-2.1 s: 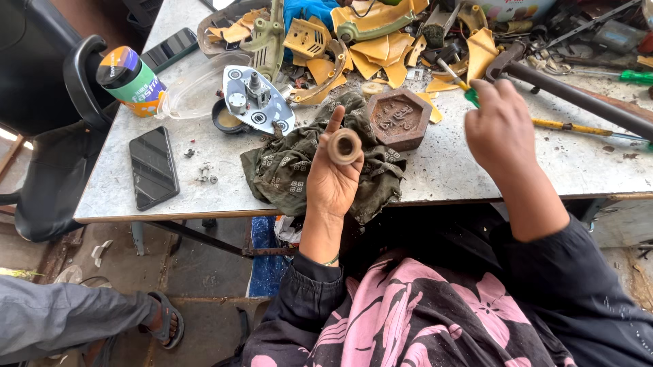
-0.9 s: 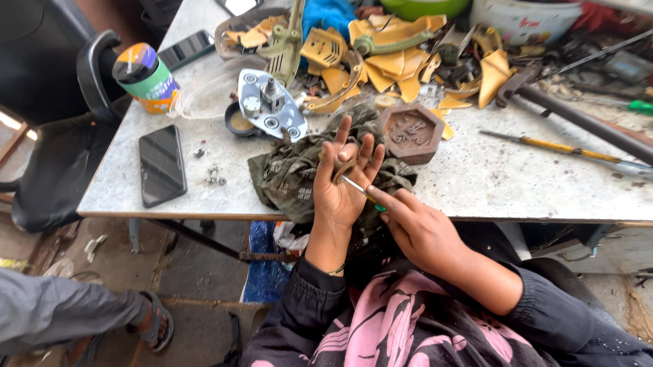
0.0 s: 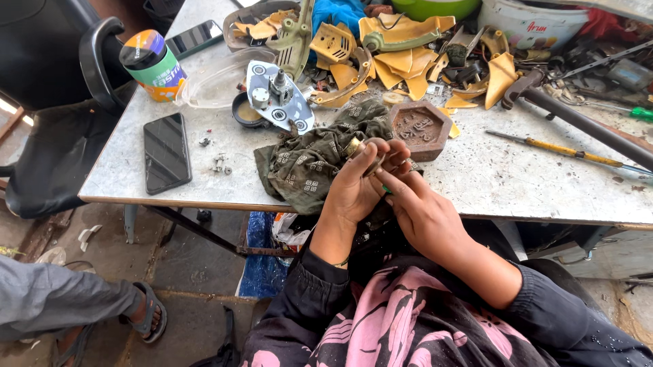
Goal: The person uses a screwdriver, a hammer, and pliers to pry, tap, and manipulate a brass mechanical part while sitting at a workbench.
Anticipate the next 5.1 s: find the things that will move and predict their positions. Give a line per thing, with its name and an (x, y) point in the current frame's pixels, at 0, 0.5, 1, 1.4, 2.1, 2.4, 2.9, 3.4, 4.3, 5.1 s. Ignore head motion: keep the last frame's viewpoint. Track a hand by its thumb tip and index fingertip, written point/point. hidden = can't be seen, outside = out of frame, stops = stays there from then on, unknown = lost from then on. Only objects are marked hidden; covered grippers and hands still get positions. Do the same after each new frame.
brass flanged tube part: (365, 157) (338, 153) (337, 158) (338, 159) (334, 163) (329, 160) (325, 159) (328, 163) (327, 171) (354, 172)
short green-handled screwdriver: (388, 190) (381, 196) (379, 197) (379, 194) (376, 196) (374, 196) (373, 198) (373, 207) (375, 223) (395, 220)
left hand: (367, 147)/(382, 149) (332, 133)/(344, 146) (318, 132)/(332, 149) (328, 136)/(337, 148) (324, 140)/(333, 153) (327, 143)/(335, 158) (324, 144)/(334, 157) (331, 151)/(341, 166) (337, 161)/(347, 176) (330, 150)/(350, 148)
right hand: (394, 203)/(379, 170) (389, 213)/(372, 180) (387, 216)/(371, 185) (389, 216)/(371, 182) (387, 216)/(368, 182) (389, 219)/(368, 184) (382, 222)/(357, 185) (384, 229)/(365, 193) (384, 229)/(360, 204) (398, 242)/(383, 201)

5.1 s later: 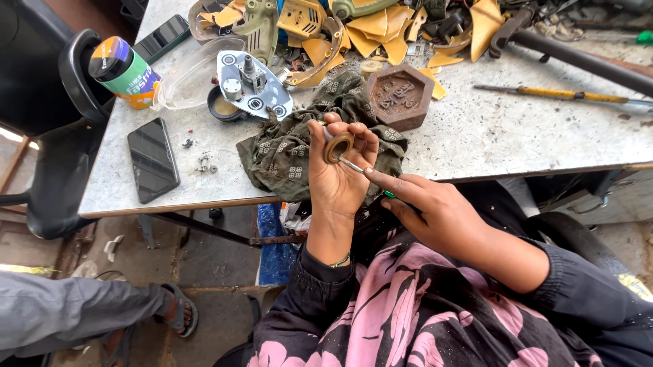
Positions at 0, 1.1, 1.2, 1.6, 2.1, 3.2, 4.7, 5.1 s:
brass flanged tube part: (336, 145) (327, 157) (324, 163) (319, 169) (296, 174) (325, 166) (319, 155) (348, 167)
short green-handled screwdriver: (383, 189) (392, 200) (391, 203) (384, 218) (367, 226) (387, 208) (426, 199) (426, 195)
left hand: (307, 126)/(328, 121) (320, 139)/(348, 159) (317, 150)/(343, 167) (313, 159)/(339, 167) (302, 168)/(327, 192) (304, 145)/(328, 157) (341, 147)/(351, 123) (397, 164)/(383, 167)
right hand: (389, 209)/(368, 170) (406, 226)/(369, 187) (398, 230)/(369, 192) (381, 236)/(364, 205) (367, 245)/(349, 208) (394, 233)/(366, 194) (420, 220)/(415, 172) (419, 213)/(414, 170)

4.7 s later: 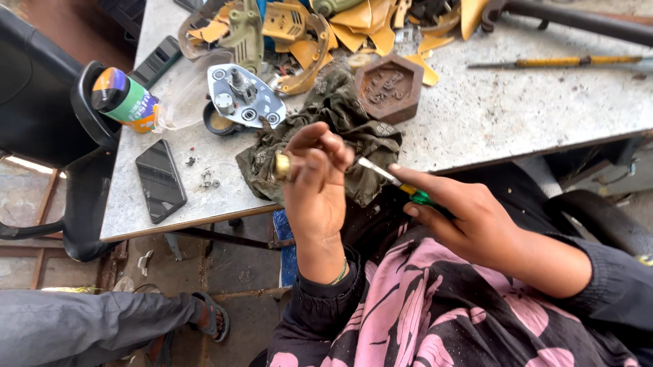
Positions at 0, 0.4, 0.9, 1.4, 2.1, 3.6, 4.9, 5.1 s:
brass flanged tube part: (294, 165) (330, 171) (300, 161) (340, 170) (416, 178) (351, 142) (339, 129) (339, 133)
short green-handled screwdriver: (412, 192) (413, 187) (400, 197) (424, 188) (456, 181) (464, 131) (461, 66) (413, 125)
left hand: (313, 155)/(322, 130) (377, 162)/(366, 165) (286, 144)/(316, 123) (378, 148)/(371, 137) (425, 171)/(430, 149) (340, 129)/(337, 125) (328, 128)/(323, 114) (327, 126)/(328, 112)
right hand: (410, 213)/(396, 167) (410, 206)/(396, 165) (402, 216)/(382, 178) (420, 208)/(409, 169) (430, 213)/(441, 167) (460, 146)/(458, 117) (459, 79)/(452, 55) (423, 136)/(401, 110)

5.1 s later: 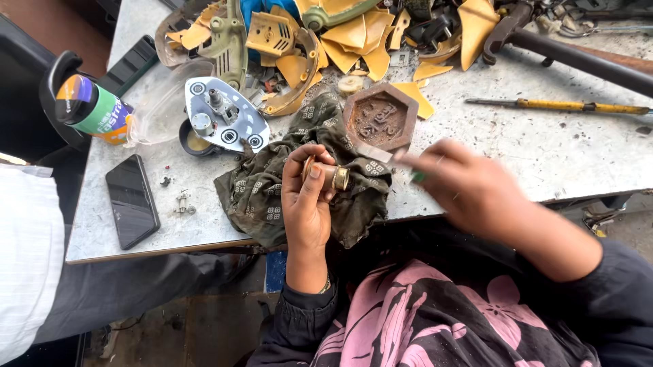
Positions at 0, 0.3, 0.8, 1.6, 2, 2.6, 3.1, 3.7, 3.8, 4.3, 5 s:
brass flanged tube part: (328, 175) (318, 179) (337, 182) (409, 232) (343, 203) (339, 210) (343, 213) (298, 189) (301, 190) (303, 179) (301, 171)
short green-handled screwdriver: (410, 171) (380, 200) (480, 245) (432, 302) (389, 318) (411, 340) (420, 316) (512, 171) (512, 171) (512, 171) hidden
long screwdriver with yellow shaft and green handle: (602, 107) (602, 107) (602, 107) (602, 107) (602, 107) (602, 107) (602, 107) outside outside outside outside
left hand: (315, 168)/(317, 149) (311, 170)/(299, 155) (329, 174)/(299, 131) (400, 195)/(441, 183) (311, 170)/(334, 193) (360, 192)/(387, 194) (338, 188)/(348, 163) (279, 169)/(288, 154) (285, 166)/(293, 152) (295, 155)/(302, 140) (301, 148)/(306, 137)
right hand: (421, 187)/(399, 159) (395, 219)/(365, 192) (415, 236)/(410, 198) (420, 232)/(428, 223) (413, 253)/(403, 224) (433, 270)/(406, 242) (414, 255)/(394, 230) (577, 104)/(569, 95) (599, 122)/(584, 103) outside outside

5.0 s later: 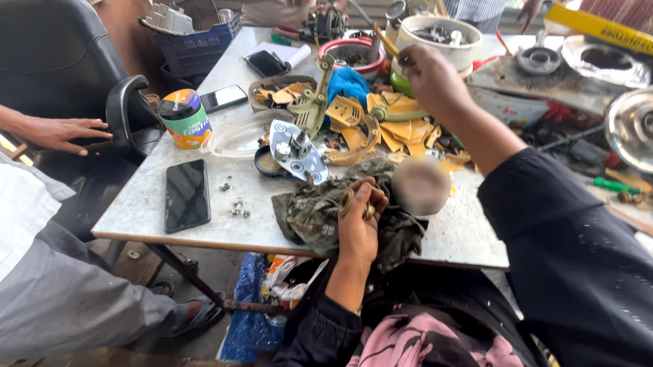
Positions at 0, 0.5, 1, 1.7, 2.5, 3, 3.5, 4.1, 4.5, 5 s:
brass flanged tube part: (357, 206) (356, 204) (356, 204) (353, 214) (405, 235) (375, 230) (389, 241) (378, 233) (394, 239) (407, 251)
short green-handled screwdriver: hidden hidden hidden (533, 221) (514, 248) (479, 252) (472, 267) (461, 269) (460, 274) (460, 269)
long screwdriver with yellow shaft and green handle: (393, 49) (343, 53) hidden hidden hidden hidden hidden hidden hidden hidden
left hand: (364, 188)/(368, 183) (364, 185)/(370, 182) (362, 185)/(367, 181) (337, 189)/(362, 182) (440, 233)/(440, 216) (410, 224)/(408, 224) (429, 237)/(420, 240) (411, 227)/(404, 229) (426, 233)/(417, 240) (444, 246)/(439, 238)
right hand: (407, 69)/(405, 55) (359, 73)/(358, 61) (399, 131)/(393, 96) (537, 234)/(532, 208) (477, 253)/(503, 242) (498, 280)/(490, 251) (471, 288)/(459, 256) (462, 291)/(453, 259) (461, 293)/(451, 262) (460, 284)/(447, 259)

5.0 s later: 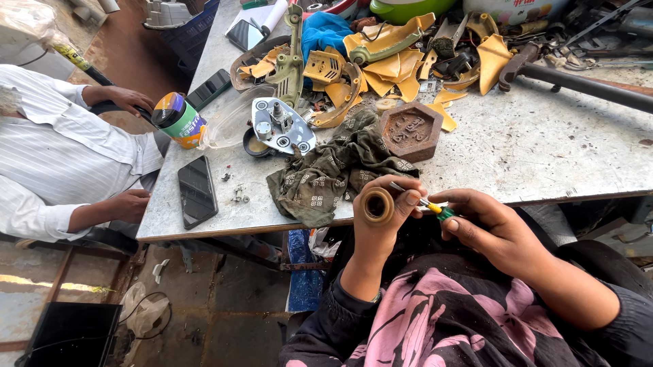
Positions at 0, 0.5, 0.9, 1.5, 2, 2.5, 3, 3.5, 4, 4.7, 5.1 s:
brass flanged tube part: (377, 206) (378, 204) (381, 206) (367, 206) (355, 204) (371, 206) (371, 200) (360, 196) (359, 201) (361, 198) (356, 196)
short green-handled screwdriver: (441, 211) (443, 216) (444, 218) (432, 214) (426, 215) (436, 219) (426, 223) (424, 228) stops
left hand: (413, 194)/(411, 184) (419, 196)/(413, 191) (422, 199)/(415, 193) (406, 192)/(398, 187) (394, 192)/(383, 189) (417, 197)/(405, 195) (351, 175)/(387, 166) (369, 178)/(385, 170) (370, 181)/(383, 171) (362, 176)/(376, 160) (364, 184)/(367, 159)
right hand: (449, 225)/(435, 200) (453, 227)/(441, 209) (454, 228)/(438, 214) (437, 235)/(433, 203) (437, 236)/(432, 207) (449, 235)/(441, 213) (435, 241)/(418, 209) (434, 247)/(409, 215) (431, 249)/(408, 215) (425, 249)/(404, 217) (432, 248)/(407, 214)

